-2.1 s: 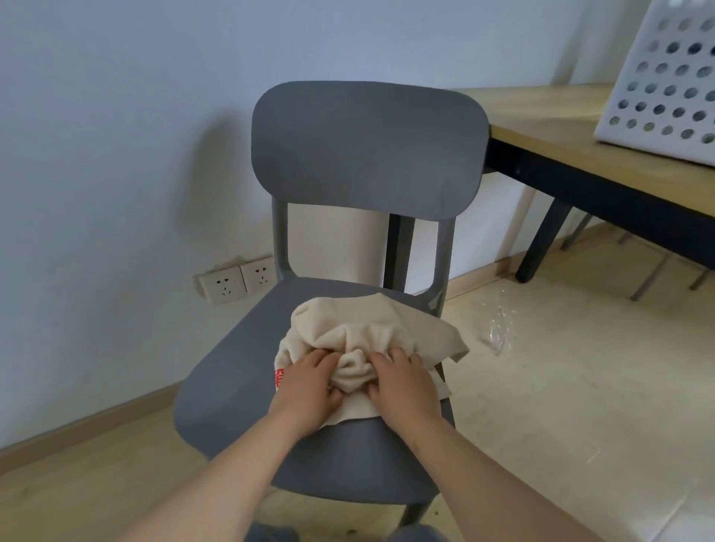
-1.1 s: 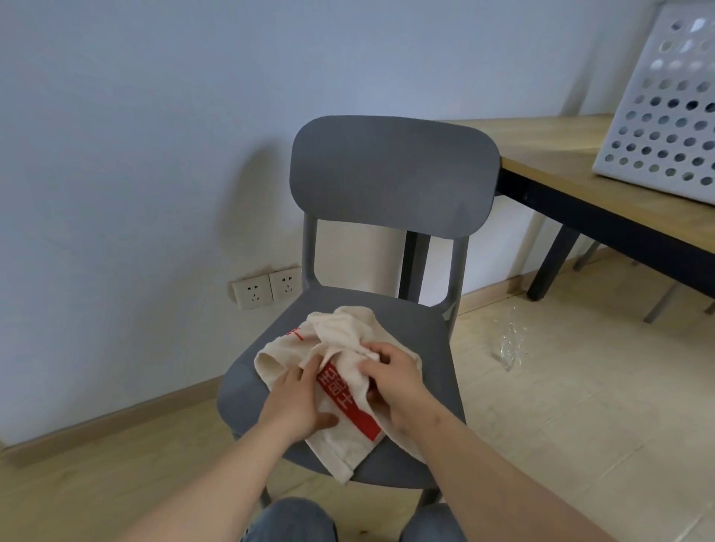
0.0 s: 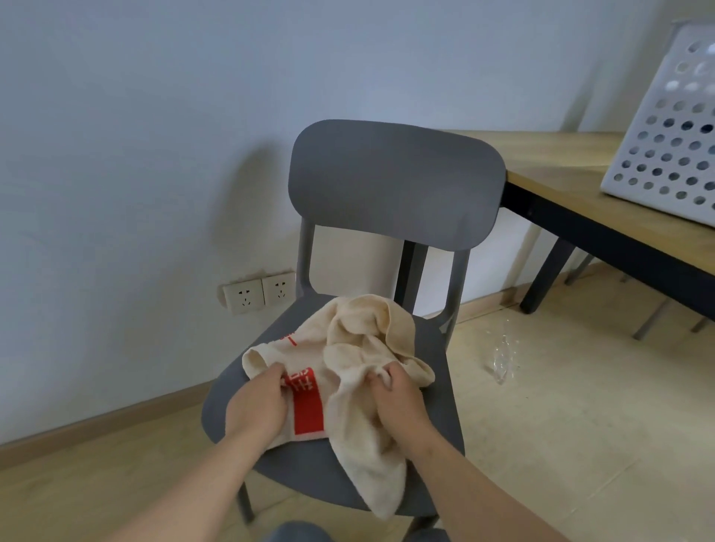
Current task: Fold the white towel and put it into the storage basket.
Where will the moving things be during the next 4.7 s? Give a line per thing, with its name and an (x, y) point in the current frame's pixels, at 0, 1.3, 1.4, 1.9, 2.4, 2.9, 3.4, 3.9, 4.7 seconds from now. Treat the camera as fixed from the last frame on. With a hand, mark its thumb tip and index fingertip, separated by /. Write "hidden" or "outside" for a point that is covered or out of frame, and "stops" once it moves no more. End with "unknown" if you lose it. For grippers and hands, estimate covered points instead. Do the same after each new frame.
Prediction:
white towel with red print: (346, 380) (358, 411) (351, 424) (360, 436) (362, 398) (357, 402) (334, 371) (345, 379) (351, 401)
left hand: (276, 376)/(281, 386) (341, 395)/(330, 358) (335, 411)/(323, 414) (327, 360)/(332, 317) (302, 287)/(303, 276) (327, 394)/(341, 365) (315, 383)/(327, 359) (328, 380)/(321, 375) (349, 373)/(339, 365)
right hand: (368, 366)/(369, 377) (369, 384)/(362, 367) (358, 386)/(356, 385) (367, 387)/(382, 335) (407, 317)/(406, 323) (377, 378)/(373, 380) (374, 401)/(366, 388) (370, 396)/(356, 387) (400, 359)/(403, 357)

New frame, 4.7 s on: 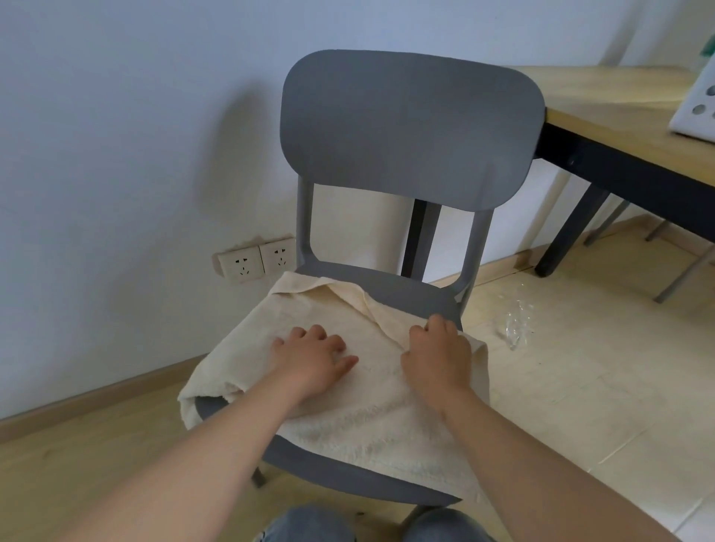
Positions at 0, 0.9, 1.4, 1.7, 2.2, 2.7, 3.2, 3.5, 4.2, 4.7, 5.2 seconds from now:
white towel with red print: (357, 380) (360, 378) (353, 371) (352, 375) (357, 374) (364, 358) (351, 355) (343, 362) (335, 363) (344, 372) (344, 383)
left hand: (355, 351)/(344, 341) (385, 378)/(373, 355) (344, 352)/(340, 331) (393, 360)/(392, 342) (341, 323)/(349, 302) (324, 261)/(331, 257) (330, 330)/(329, 311) (249, 345)/(241, 316) (296, 348)/(287, 345) (262, 447)/(270, 429) (243, 421)/(252, 429)
right hand: (412, 335)/(414, 332) (408, 348)/(409, 330) (396, 347)/(402, 320) (441, 345)/(442, 318) (407, 310)/(402, 302) (422, 273)/(415, 273) (375, 341)/(374, 322) (361, 365)/(366, 340) (359, 364)/(364, 339) (334, 442)/(331, 418) (351, 413)/(346, 401)

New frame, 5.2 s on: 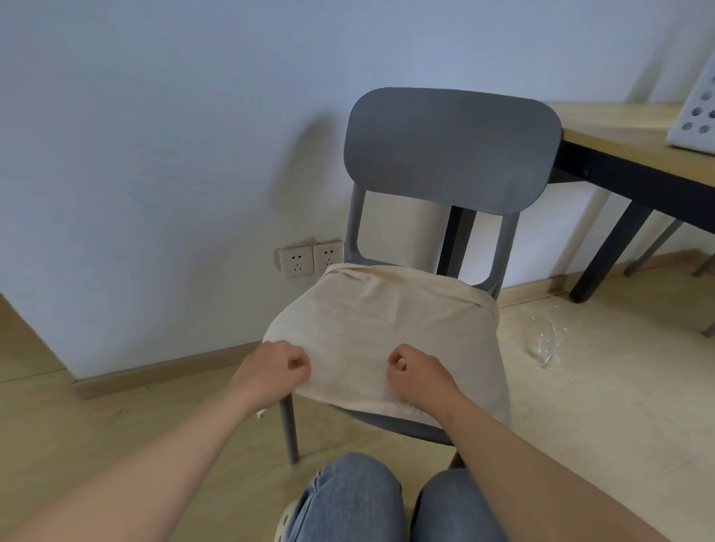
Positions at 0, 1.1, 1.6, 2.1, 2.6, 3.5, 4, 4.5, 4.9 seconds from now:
white towel with red print: (385, 341) (395, 335) (404, 342) (394, 335) (398, 323) (380, 344) (386, 342) (379, 349) (379, 343)
left hand: (304, 362)/(310, 369) (366, 287)/(372, 291) (353, 336)/(349, 315) (309, 309)/(275, 312) (389, 248)/(394, 239) (290, 325)/(286, 323) (311, 304)/(325, 296) (326, 282)/(336, 270) (338, 276)/(340, 279)
right hand: (391, 364)/(385, 359) (373, 335)/(366, 320) (392, 349)/(396, 328) (366, 336)/(370, 310) (447, 302)/(439, 302) (355, 360)/(355, 329) (366, 358)/(370, 344) (438, 292)/(442, 298) (438, 293)/(435, 289)

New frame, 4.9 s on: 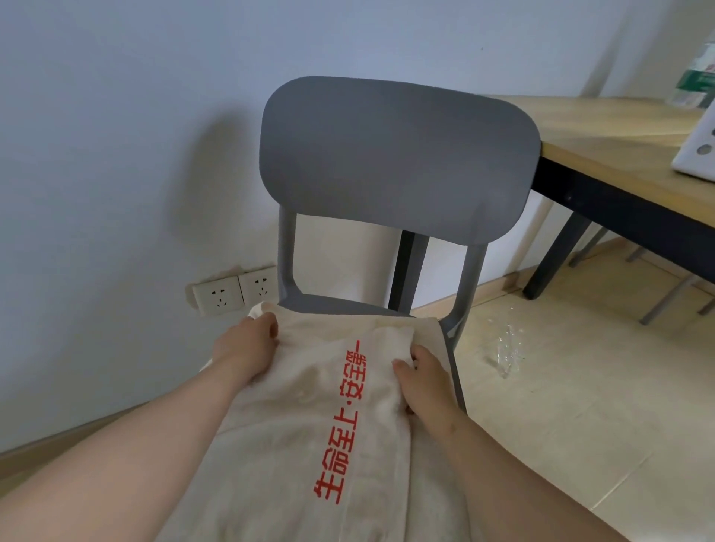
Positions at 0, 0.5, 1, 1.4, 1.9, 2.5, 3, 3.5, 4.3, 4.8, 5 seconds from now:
white towel with red print: (324, 425) (327, 424) (327, 405) (345, 416) (344, 433) (337, 472) (315, 490) (304, 497) (311, 518) outside (353, 533)
left hand: (267, 330)/(271, 331) (264, 323)/(274, 322) (247, 257)/(250, 260) (301, 357)/(299, 331) (272, 474)/(260, 414) (162, 538)/(183, 532) outside outside outside outside (123, 476)/(132, 502)
right hand: (396, 351)/(392, 347) (403, 354)/(397, 352) (426, 312)/(420, 311) (437, 355)/(448, 352) (437, 445)/(460, 421) (479, 524)/(475, 534) outside outside outside outside (559, 527)/outside

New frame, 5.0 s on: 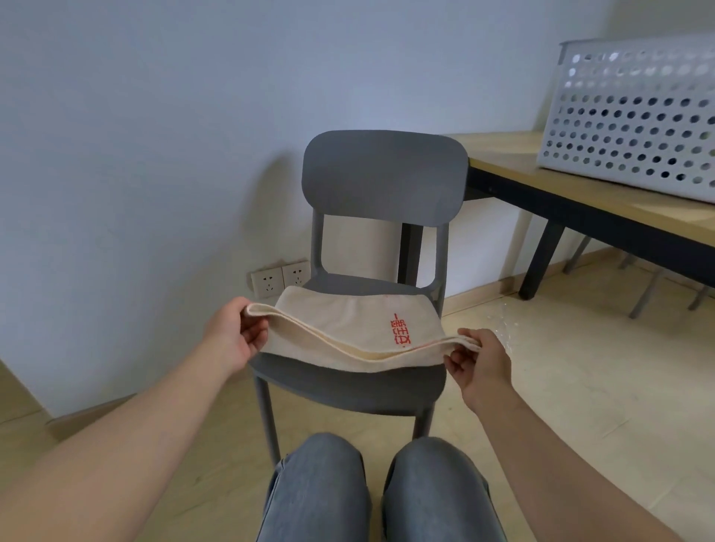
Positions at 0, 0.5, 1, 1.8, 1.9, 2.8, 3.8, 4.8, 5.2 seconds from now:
white towel with red print: (357, 332) (353, 308) (351, 323) (361, 266) (359, 259) (364, 166) (358, 329) (355, 333) (352, 337)
left hand: (251, 308)/(259, 311) (270, 274)/(283, 277) (293, 311)/(270, 310) (358, 202)/(358, 180) (351, 205)/(356, 176) (316, 116)/(317, 104) (315, 295)/(314, 293) (317, 303)/(325, 288) (345, 331)/(333, 314)
right hand: (463, 335)/(454, 336) (433, 272)/(426, 270) (395, 313)/(395, 307) (376, 203)/(381, 195) (387, 180)/(398, 171) (422, 110)/(424, 97) (402, 292)/(404, 291) (380, 296)/(388, 276) (351, 330)/(359, 313)

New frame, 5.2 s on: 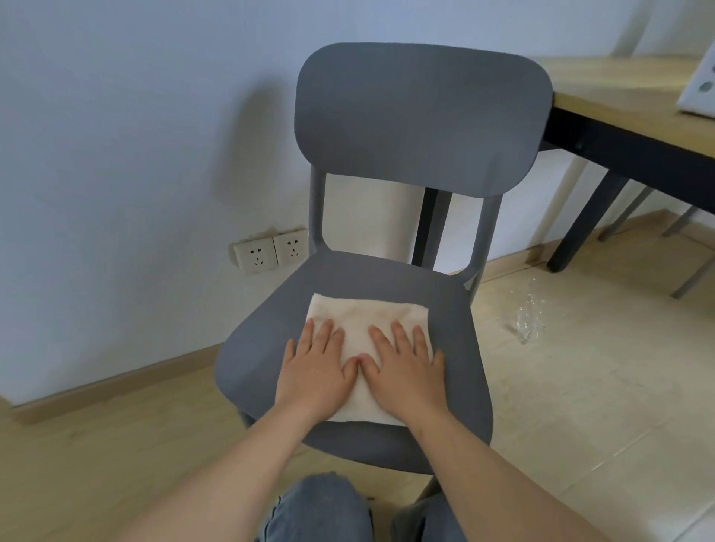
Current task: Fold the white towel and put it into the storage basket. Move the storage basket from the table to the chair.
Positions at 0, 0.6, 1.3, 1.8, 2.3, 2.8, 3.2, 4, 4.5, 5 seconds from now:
white towel with red print: (363, 355) (372, 306) (424, 98) outside outside outside outside outside outside hidden
white perforated storage basket: (700, 87) (700, 87) (700, 87) (700, 87) (700, 87) (700, 87) (700, 87) (700, 87) outside hidden
left hand: (353, 348)/(338, 319) (358, 298)/(343, 275) (401, 28)/(385, 78) outside outside outside outside outside outside outside
right hand: (362, 348)/(372, 319) (376, 299)/(408, 279) (463, 72)/(450, 138) outside outside outside outside outside outside unknown

